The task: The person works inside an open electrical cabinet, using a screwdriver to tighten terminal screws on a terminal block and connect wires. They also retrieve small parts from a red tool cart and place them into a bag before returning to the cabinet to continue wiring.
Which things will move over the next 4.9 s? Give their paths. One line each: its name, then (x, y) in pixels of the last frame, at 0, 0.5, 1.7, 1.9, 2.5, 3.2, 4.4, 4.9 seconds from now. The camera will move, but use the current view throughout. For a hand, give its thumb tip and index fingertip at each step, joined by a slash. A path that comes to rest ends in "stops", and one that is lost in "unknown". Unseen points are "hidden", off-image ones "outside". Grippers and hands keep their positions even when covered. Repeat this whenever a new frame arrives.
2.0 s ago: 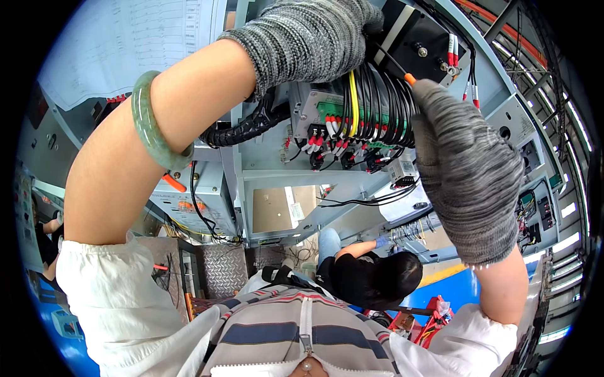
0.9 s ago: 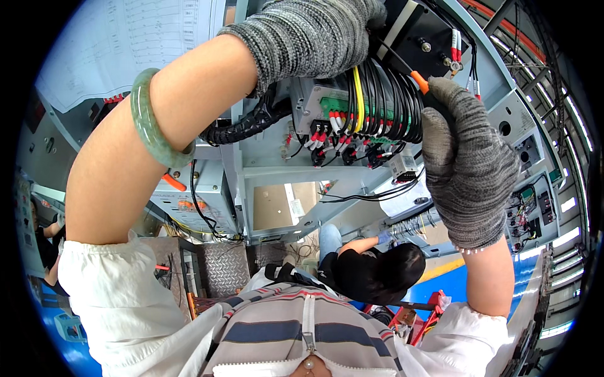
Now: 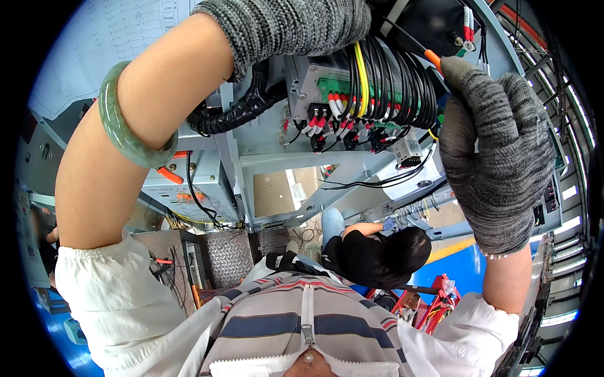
orange and dark green screwdriver: (433, 59) (417, 48) (432, 60) (420, 53) (429, 54) (427, 55) (429, 54) (426, 40)
left hand: (368, 7)/(370, 1) outside (367, 7)/outside (371, 5)/outside (371, 4)/outside (362, 5)/outside (355, 6)/outside (352, 7)/outside
right hand: (457, 95)/(443, 62) (449, 99)/(426, 63) (440, 96)/(441, 58) (429, 87)/(424, 52) (450, 96)/(439, 57) (444, 106)/(438, 80) (461, 114)/(446, 64) (455, 97)/(440, 47)

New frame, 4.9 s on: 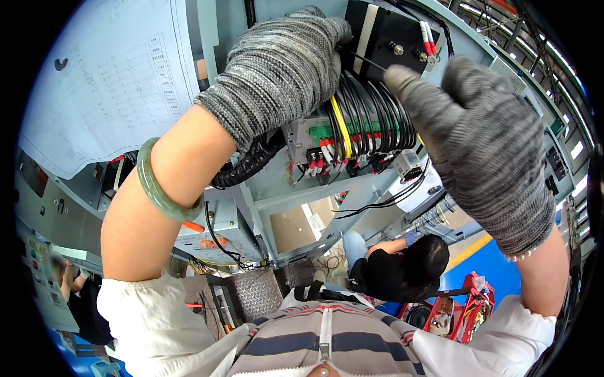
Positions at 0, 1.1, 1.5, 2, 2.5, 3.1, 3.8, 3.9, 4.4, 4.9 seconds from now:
orange and dark green screwdriver: (394, 74) (397, 90) (392, 86) (405, 93) (392, 84) (402, 93) (393, 88) (392, 86) (390, 82) (387, 85)
left hand: (330, 54)/(335, 39) (342, 57)/(342, 38) (338, 56)/(338, 38) (334, 53)/(335, 39) (337, 53)/(338, 40) (330, 62)/(336, 40) (334, 57)/(333, 42) stops
right hand: (430, 117)/(407, 78) (416, 120)/(398, 88) (414, 113)/(396, 83) (420, 103)/(408, 89) (407, 119)/(390, 94) (434, 128)/(407, 83) (424, 127)/(401, 91) (423, 127)/(399, 90) (403, 113)/(387, 84) (404, 117)/(386, 83)

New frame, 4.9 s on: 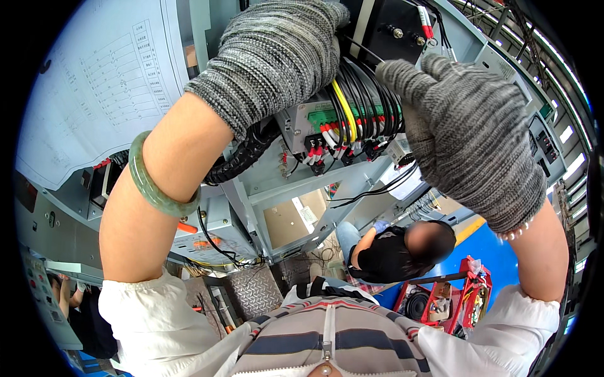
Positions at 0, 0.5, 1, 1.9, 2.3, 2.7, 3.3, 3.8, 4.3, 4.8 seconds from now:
orange and dark green screwdriver: (386, 64) (397, 70) (405, 65) (455, 99) (450, 99) (434, 106) (425, 85) (388, 72) (393, 68) (388, 64)
left hand: (330, 38)/(330, 22) (329, 34)/(329, 22) (329, 35)/(332, 19) (313, 23)/(317, 8) (317, 31)/(323, 7) (318, 30)/(326, 10) (328, 28)/(336, 5) (323, 16)/(334, 4) (327, 15)/outside (323, 13)/(330, 3)
right hand: (405, 96)/(385, 62) (402, 86)/(386, 55) (409, 77)/(389, 49) (473, 115)/(441, 96) (471, 123)/(442, 103) (453, 126)/(431, 96) (446, 109)/(432, 79) (419, 102)/(405, 73) (409, 93)/(396, 69) (422, 97)/(395, 71)

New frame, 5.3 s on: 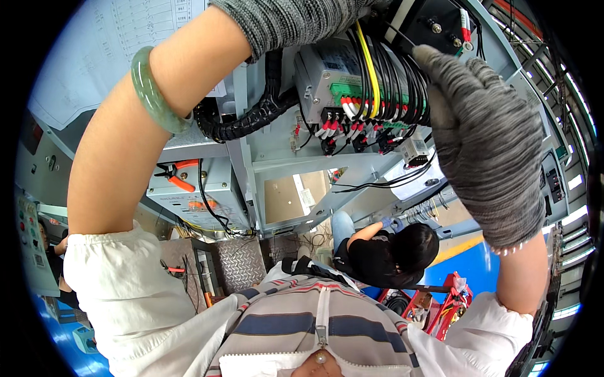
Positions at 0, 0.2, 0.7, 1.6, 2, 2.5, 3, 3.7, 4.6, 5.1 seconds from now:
orange and dark green screwdriver: (419, 50) (435, 65) (424, 62) (423, 55) (432, 54) (432, 53) (438, 61) stops
left hand: (360, 5)/(363, 2) (362, 6)/(368, 2) (362, 6)/(369, 3) (361, 8)/(361, 4) (357, 7)/(359, 3) (358, 7)/(357, 3) (362, 11)/(370, 3) (374, 12)/(367, 7) (358, 4)/(363, 1) (361, 7)/(367, 4)
right hand: (439, 86)/(422, 53) (434, 85)/(426, 53) (430, 86)/(421, 61) (437, 66)/(412, 46) (439, 73)/(418, 34) (446, 58)/(430, 42) (448, 77)/(432, 52) (443, 77)/(430, 50) (435, 76)/(418, 51) (442, 69)/(425, 46)

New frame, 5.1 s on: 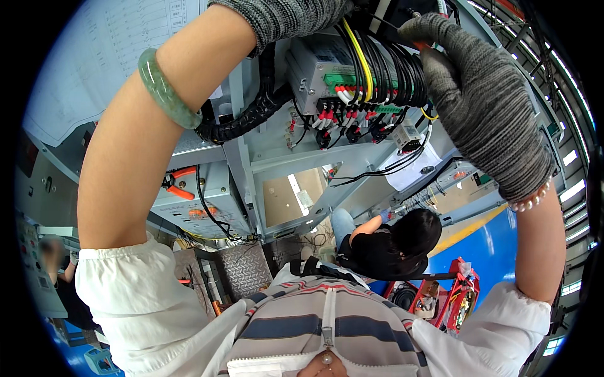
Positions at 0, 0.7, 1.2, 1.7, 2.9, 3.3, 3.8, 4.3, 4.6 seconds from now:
orange and dark green screwdriver: (418, 43) (435, 52) (481, 90) (490, 136) (353, 220) (357, 224) (366, 223) (368, 212) (372, 214)
left hand: (344, 2)/outside (350, 7)/outside (343, 9)/outside (339, 12)/outside (191, 2)/outside (335, 18)/outside (337, 16)/(338, 0) (340, 16)/(344, 6) (340, 19)/(342, 7)
right hand: (425, 51)/(407, 33) (449, 57)/(429, 38) (500, 103)/(474, 74) (501, 150)/(488, 125) (359, 227)/(352, 217) (363, 230)/(355, 222) (372, 226)/(366, 218) (374, 219)/(367, 208) (376, 218)/(369, 207)

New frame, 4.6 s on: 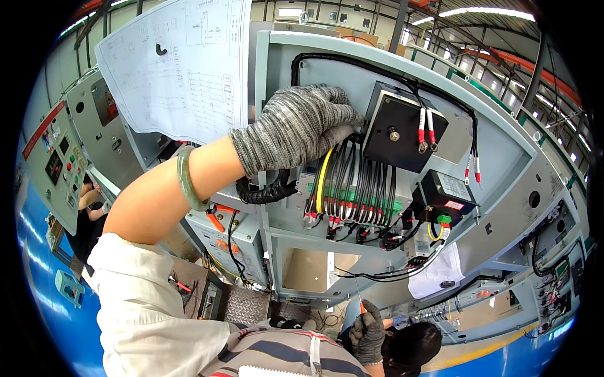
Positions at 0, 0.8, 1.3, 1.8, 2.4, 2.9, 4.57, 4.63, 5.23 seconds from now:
orange and dark green screwdriver: (363, 309) (355, 305) (355, 309) (356, 311) (360, 312) (349, 309) (355, 316) (356, 315) (354, 310)
left hand: (349, 130)/(356, 118) (352, 124)/(359, 117) (350, 121)/(358, 115) (348, 121)/(355, 118) (343, 116)/(350, 112) (334, 106)/(345, 104) (362, 123)/(372, 116) (358, 120)/(366, 111) (361, 122)/(364, 106)
right hand: (365, 314)/(364, 303) (356, 311)/(355, 299) (358, 316)/(356, 304) (360, 319)/(357, 306) (363, 319)/(362, 305) (353, 317)/(349, 304) (355, 323)/(354, 314) (355, 323)/(355, 313) (354, 317)/(354, 308)

